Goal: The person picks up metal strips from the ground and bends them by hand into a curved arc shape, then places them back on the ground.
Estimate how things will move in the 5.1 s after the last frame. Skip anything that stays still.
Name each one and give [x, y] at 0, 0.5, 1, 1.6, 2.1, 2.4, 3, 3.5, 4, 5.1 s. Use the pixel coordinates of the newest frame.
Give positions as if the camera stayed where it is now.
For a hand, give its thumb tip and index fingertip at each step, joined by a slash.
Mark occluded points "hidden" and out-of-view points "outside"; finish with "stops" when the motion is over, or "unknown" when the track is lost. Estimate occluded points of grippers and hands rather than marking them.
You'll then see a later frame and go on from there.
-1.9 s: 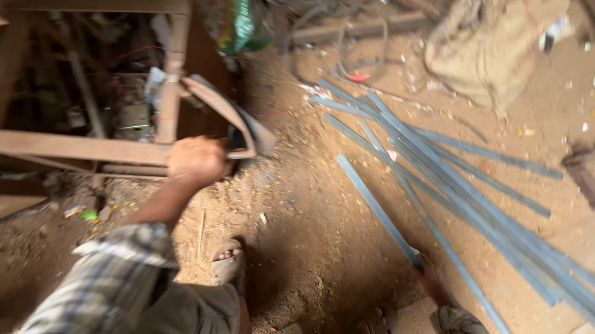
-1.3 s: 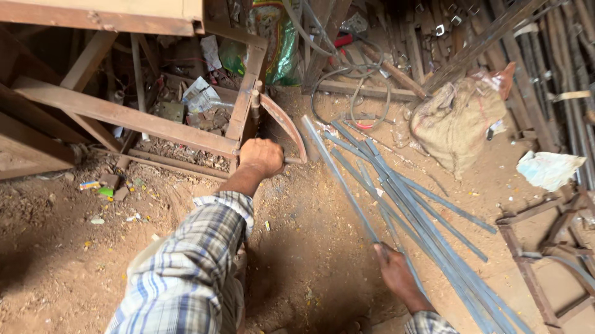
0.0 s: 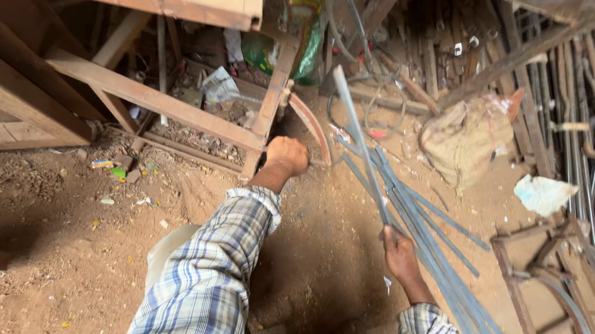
long flat blue-grey metal strip: [385, 221] [373, 226] [378, 224] [383, 206] [381, 203] [382, 182] [383, 151] [378, 147] [376, 148] [378, 158]
left hand: [302, 158]/[297, 158] [301, 158]/[298, 156] [301, 159]/[296, 157] [302, 159]/[296, 156] [303, 160]/[295, 159] [307, 164]/[295, 159] [291, 105]/[275, 85] [293, 102]/[280, 91] [293, 102]/[281, 93] [287, 105]/[284, 91]
right hand: [382, 231]/[377, 241] [380, 229]/[376, 235] [384, 238]/[377, 246] [395, 210]/[393, 234] [388, 207]/[388, 214] [390, 186]/[388, 192] [393, 153]/[396, 169] [396, 153]/[399, 168] [397, 156]/[399, 173] [394, 167]/[397, 185]

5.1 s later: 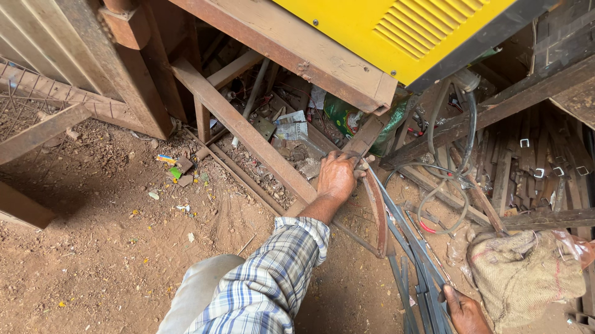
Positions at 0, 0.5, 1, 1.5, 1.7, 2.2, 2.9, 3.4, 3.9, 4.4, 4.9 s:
long flat blue-grey metal strip: [430, 263] [430, 273] [425, 274] [413, 267] [409, 258] [419, 279] [426, 317] outside outside outside outside
left hand: [355, 173]/[357, 159] [365, 173]/[357, 158] [361, 171]/[342, 156] [423, 261]/[441, 244] [428, 288]/[427, 280] [428, 292]/[428, 284] outside outside outside outside outside
right hand: [442, 278]/[438, 297] [443, 284]/[438, 291] [430, 282]/[434, 291] [411, 287]/[425, 284] [421, 293]/[426, 288] outside outside outside outside outside outside

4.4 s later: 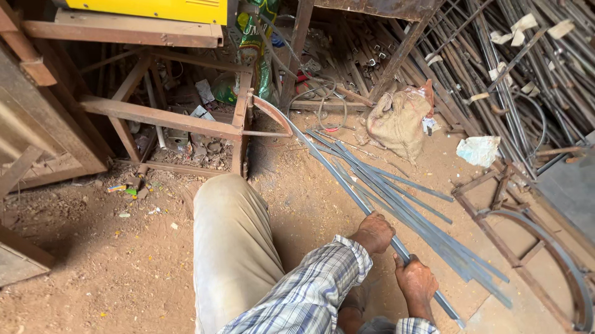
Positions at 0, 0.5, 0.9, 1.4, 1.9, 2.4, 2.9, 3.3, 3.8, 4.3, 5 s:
long flat blue-grey metal strip: [358, 200] [354, 194] [346, 202] [343, 206] [330, 185] [327, 201] [323, 212] [323, 212] [323, 212] [335, 200] [321, 162]
left hand: [382, 244]/[387, 235] [391, 237]/[392, 233] [390, 259]/[385, 247] [391, 260]/[387, 249] [376, 253]/[378, 250] [354, 271]/[355, 270] [331, 279]/[337, 274] [335, 279]/[339, 275] [336, 279]/[341, 276] [381, 281]/[375, 265] [385, 208]/[376, 201]
right hand: [393, 254]/[408, 261] [404, 256]/[413, 271] [406, 259]/[406, 262] [407, 269]/[415, 281] [393, 272]/[398, 277] [358, 301]/[364, 305] [339, 309]/[347, 320] [340, 308]/[348, 319] [344, 308]/[352, 317] [389, 284]/[391, 293] [391, 208]/[393, 218]

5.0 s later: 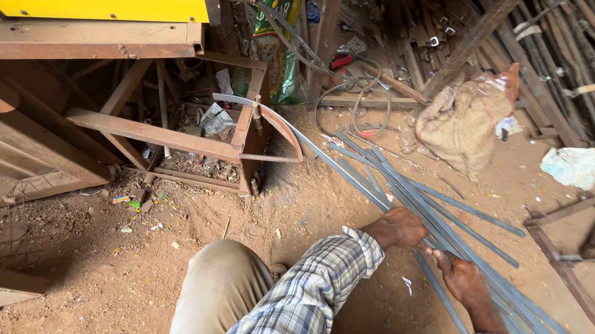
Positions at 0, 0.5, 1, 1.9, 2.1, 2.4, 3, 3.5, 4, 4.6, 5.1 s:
long flat blue-grey metal strip: [351, 180] [343, 164] [343, 166] [339, 184] [334, 185] [331, 188] [331, 186] [326, 165] [302, 137] [292, 128] [294, 126]
left hand: [426, 256]/[417, 240] [426, 230]/[412, 218] [426, 258]/[421, 243] [380, 331]/[385, 322] outside/[365, 330] outside/[347, 325] outside/[355, 327] [395, 312]/[393, 310] [399, 237]/[398, 233] [398, 228]/[391, 224] [414, 242]/[405, 234]
right hand: [436, 252]/[438, 260] [432, 227]/[435, 231] [442, 247]/[453, 269] [390, 318]/[397, 327] [369, 322]/outside [353, 323]/outside [363, 326]/outside [404, 313]/[410, 316] [405, 234]/[409, 234] [409, 220]/[421, 241] [414, 227]/[418, 239]

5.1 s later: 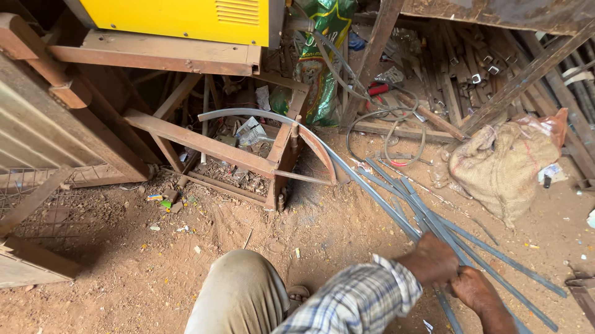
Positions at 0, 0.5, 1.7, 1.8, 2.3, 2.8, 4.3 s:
long flat blue-grey metal strip: [327, 148] [335, 148] [338, 148] [339, 148] [332, 141] [323, 143] outside
left hand: [444, 285]/[433, 275] [431, 300]/[429, 292] [373, 320]/[380, 314] [374, 320]/[383, 313] [399, 309]/[399, 304] [371, 258]/[376, 255] outside
right hand: [443, 269]/[445, 282] [434, 288]/[434, 298] [382, 312]/[386, 320] [383, 311]/[388, 319] [398, 302]/[404, 310] [387, 299]/[397, 302] outside

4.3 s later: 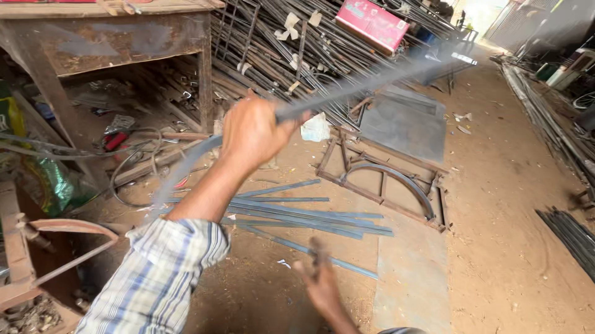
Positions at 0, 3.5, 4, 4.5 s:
long flat blue-grey metal strip: [265, 119] [175, 198] [201, 200] [222, 201]
left hand: [305, 120]/[293, 120] [39, 227]/[19, 227] [46, 227]/[5, 229] [285, 224]/[282, 235]

